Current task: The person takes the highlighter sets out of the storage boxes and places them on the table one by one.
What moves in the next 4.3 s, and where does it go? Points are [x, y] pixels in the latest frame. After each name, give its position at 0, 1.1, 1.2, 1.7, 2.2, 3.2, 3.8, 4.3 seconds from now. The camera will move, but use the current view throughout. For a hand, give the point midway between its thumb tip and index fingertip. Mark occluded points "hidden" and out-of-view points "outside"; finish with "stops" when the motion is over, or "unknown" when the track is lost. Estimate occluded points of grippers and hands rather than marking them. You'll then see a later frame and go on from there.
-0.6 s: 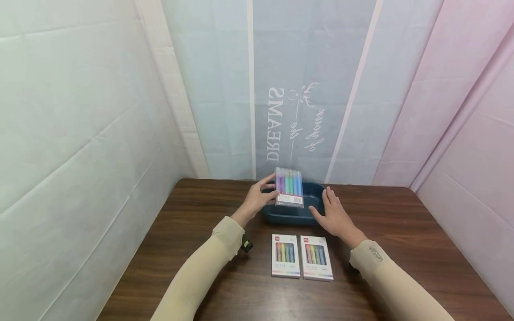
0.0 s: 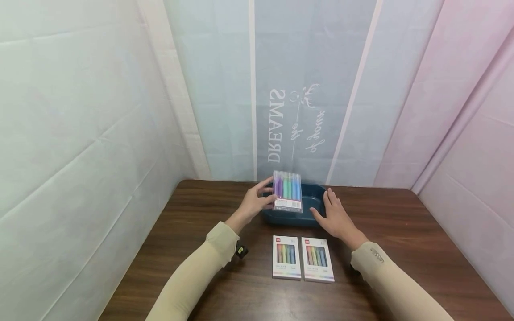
clear pack of colorful highlighters: [288, 192] [280, 200] [280, 201] [275, 204] [269, 209] [260, 220] [256, 223] [254, 226]
left hand: [279, 187] [271, 195] [270, 196] [265, 200] [258, 205] [249, 216] [244, 219] [243, 224]

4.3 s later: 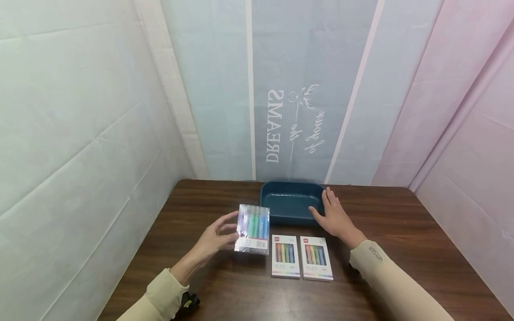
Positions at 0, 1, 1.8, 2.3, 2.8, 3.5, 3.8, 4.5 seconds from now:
clear pack of colorful highlighters: [252, 229] [252, 244] [253, 251] [253, 252] stops
left hand: [241, 226] [241, 240] [243, 245] [243, 247] [243, 248] [243, 250] [242, 251] [241, 254]

